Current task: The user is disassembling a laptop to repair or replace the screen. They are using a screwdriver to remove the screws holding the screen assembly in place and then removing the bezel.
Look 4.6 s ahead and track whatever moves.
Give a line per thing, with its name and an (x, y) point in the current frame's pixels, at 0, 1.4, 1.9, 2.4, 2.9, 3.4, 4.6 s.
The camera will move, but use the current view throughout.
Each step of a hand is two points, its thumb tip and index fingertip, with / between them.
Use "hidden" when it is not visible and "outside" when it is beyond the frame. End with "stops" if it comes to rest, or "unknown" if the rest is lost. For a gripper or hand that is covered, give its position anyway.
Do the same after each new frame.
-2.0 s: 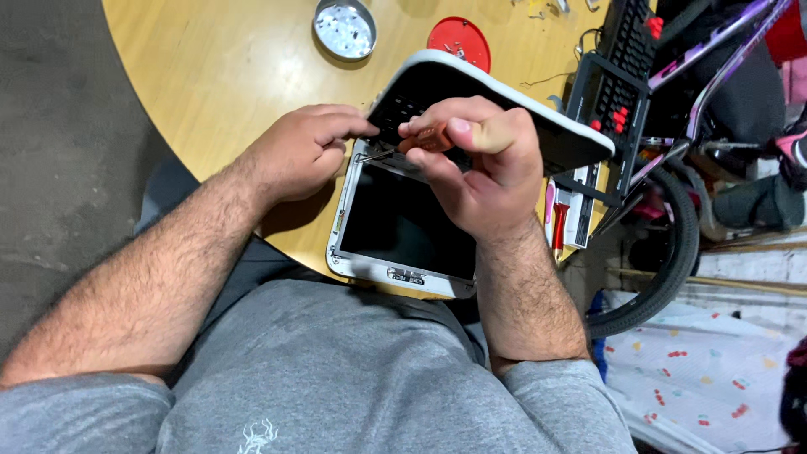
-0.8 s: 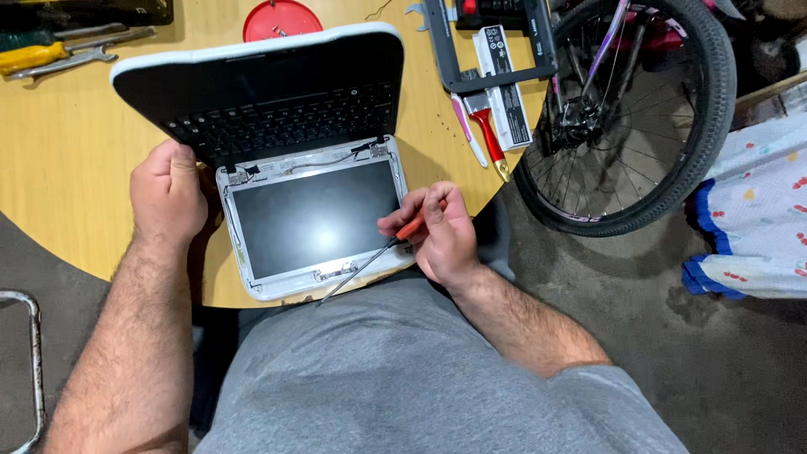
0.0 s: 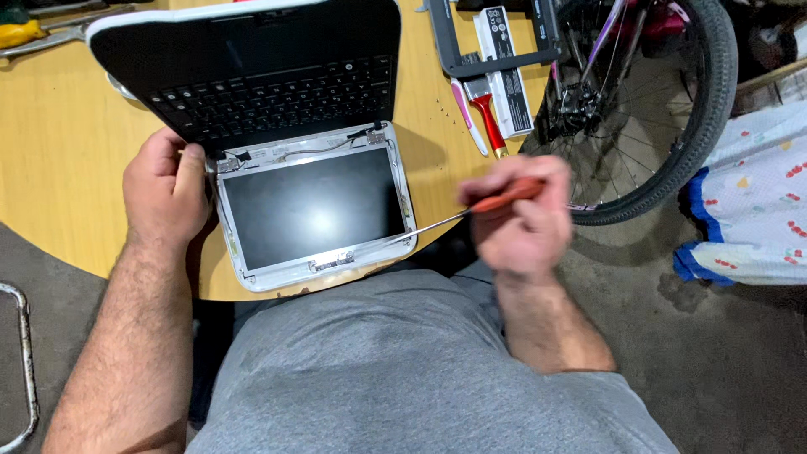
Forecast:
orange-handled screwdriver: (482, 206) (556, 212) (498, 225) (500, 240) (480, 268) (483, 285) (491, 274)
left hand: (194, 151)/(200, 139) (319, 266)/(322, 233) (342, 257)/(351, 259) (303, 245)/(319, 238) (306, 268)/(321, 257) (311, 270)/(326, 262) (333, 306)/(315, 242)
right hand: (513, 202)/(523, 179) (599, 209)/(631, 195) (538, 219)/(567, 198) (542, 245)/(569, 221) (521, 285)/(558, 259) (524, 309)/(565, 289) (530, 291)/(567, 261)

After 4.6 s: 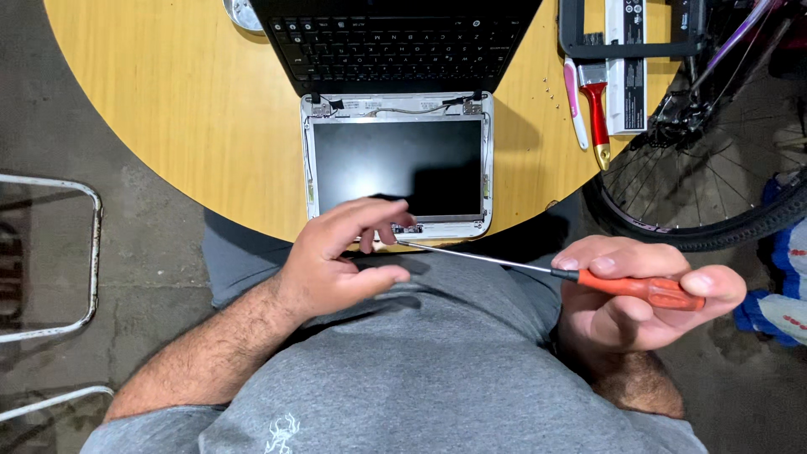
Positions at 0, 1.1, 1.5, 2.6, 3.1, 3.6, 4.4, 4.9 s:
orange-handled screwdriver: (588, 279) (351, 228) (324, 223) (260, 227) (231, 230) (205, 231) (214, 240) (220, 228)
left hand: (407, 273)/(404, 206) (327, 247)/(296, 202) (326, 247)/(302, 211) (324, 247)/(306, 215) (319, 220)/(298, 218) (326, 223)/(305, 205) (315, 217)/(302, 206) (332, 231)/(300, 182)
right hand: (633, 305)/(684, 284) (382, 247)/(396, 216) (353, 241)/(358, 211) (308, 251)/(263, 218) (275, 249)/(240, 221) (253, 236)/(212, 223) (256, 250)/(241, 263) (258, 231)/(236, 226)

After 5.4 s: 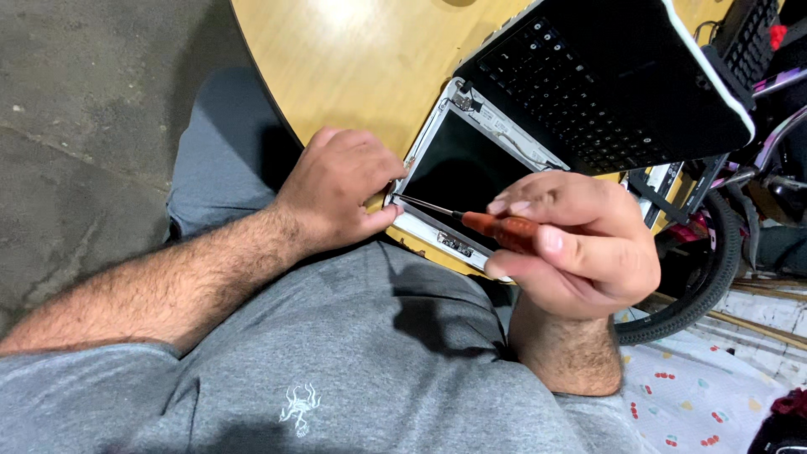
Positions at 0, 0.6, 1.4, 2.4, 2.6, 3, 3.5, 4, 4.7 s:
orange-handled screwdriver: (477, 222) (466, 221) (450, 221) (463, 206) (453, 214) (447, 218) hidden hidden hidden
left hand: (401, 211)/(404, 176) (396, 203)/(397, 184) (398, 209)/(393, 184) (396, 210)/(387, 183) (397, 209)/(391, 181) (395, 208)/(388, 186) (404, 203)/(393, 190) (390, 198)/(384, 183) (381, 180)/(379, 160)
right hand: (491, 264)/(544, 236) (462, 281)/(453, 262) (450, 251)/(497, 231) (460, 247)/(512, 212) (480, 231)/(493, 221) (468, 234)/(480, 233) (453, 237)/(475, 237) (440, 247)/(444, 233) (429, 272)/(433, 257)

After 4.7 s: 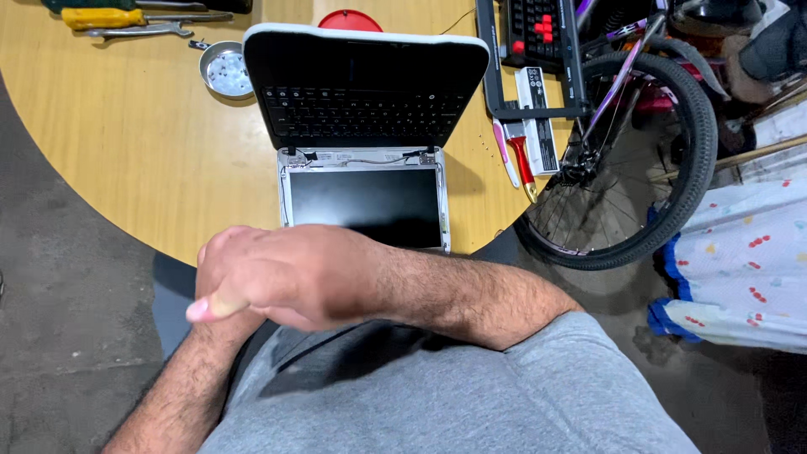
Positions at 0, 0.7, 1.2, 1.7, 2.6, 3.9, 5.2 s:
orange-handled screwdriver: hidden hidden (592, 227) (564, 237) (579, 235) (611, 217) (554, 231)
left hand: (279, 254)/(269, 240) (291, 260)/(286, 256) (299, 260)/(290, 268) (299, 263)/(293, 265) (284, 252)/(273, 214) (371, 264)/(374, 238) (398, 247)/(399, 250)
right hand: (232, 317)/(221, 305) (326, 298)/(327, 295) (617, 238)/(675, 228) (585, 247)/(636, 234) (604, 240)/(657, 233) (653, 219)/(693, 210) (585, 240)/(638, 223)

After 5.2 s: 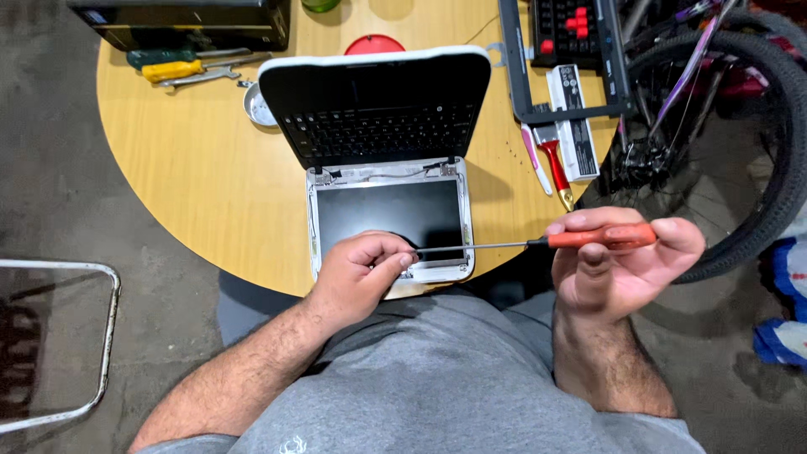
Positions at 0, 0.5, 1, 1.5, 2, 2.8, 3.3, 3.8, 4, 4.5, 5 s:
orange-handled screwdriver: (557, 240) (554, 250) (557, 259) (563, 274) (554, 276) (556, 178) (524, 164) (510, 160) (508, 160) (494, 155) (506, 148)
left hand: (408, 257)/(411, 260) (407, 261)/(411, 264) (403, 263)/(411, 263) (407, 272)/(411, 273) (414, 282)/(419, 265) (441, 272)/(446, 203) (442, 253)/(446, 200) (435, 251)/(443, 205) stops
right hand: (591, 250)/(655, 231) (587, 260)/(651, 238) (595, 274)/(665, 251) (598, 298)/(668, 271) (591, 301)/(658, 275) (580, 191)/(644, 179) (543, 177)/(597, 158) (529, 168)/(576, 147) (527, 167)/(574, 147) (532, 165)/(557, 137) (547, 149)/(579, 137)

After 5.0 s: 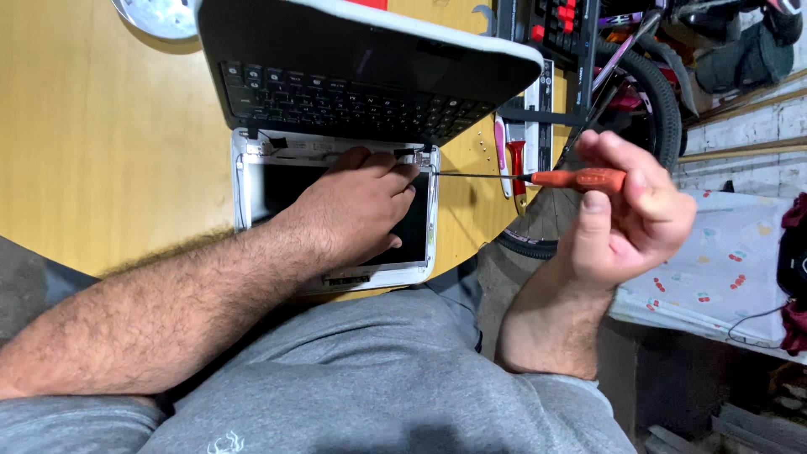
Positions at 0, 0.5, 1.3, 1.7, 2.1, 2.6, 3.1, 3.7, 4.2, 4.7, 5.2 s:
orange-handled screwdriver: (542, 179) (546, 180) (556, 179) (555, 181) (547, 182) (545, 180) (535, 192) (524, 187) (529, 182) (521, 181) (502, 164)
left hand: (392, 249)/(407, 194) (399, 239)/(404, 197) (421, 225)/(433, 202) (413, 224)/(427, 205) (400, 228)/(412, 200) (396, 228)/(407, 199) (397, 230)/(405, 199) (397, 231)/(402, 202) (395, 235)/(396, 205) (451, 183)/(478, 177) (451, 160)/(448, 173)
right hand: (595, 198)/(636, 197) (570, 186)/(617, 186) (596, 186)/(620, 178) (588, 184)/(621, 177) (562, 182)/(612, 186) (575, 190)/(613, 184) (586, 212)/(624, 204) (601, 218)/(606, 179) (584, 207)/(623, 180) (573, 199)/(596, 164) (552, 172)/(568, 140)

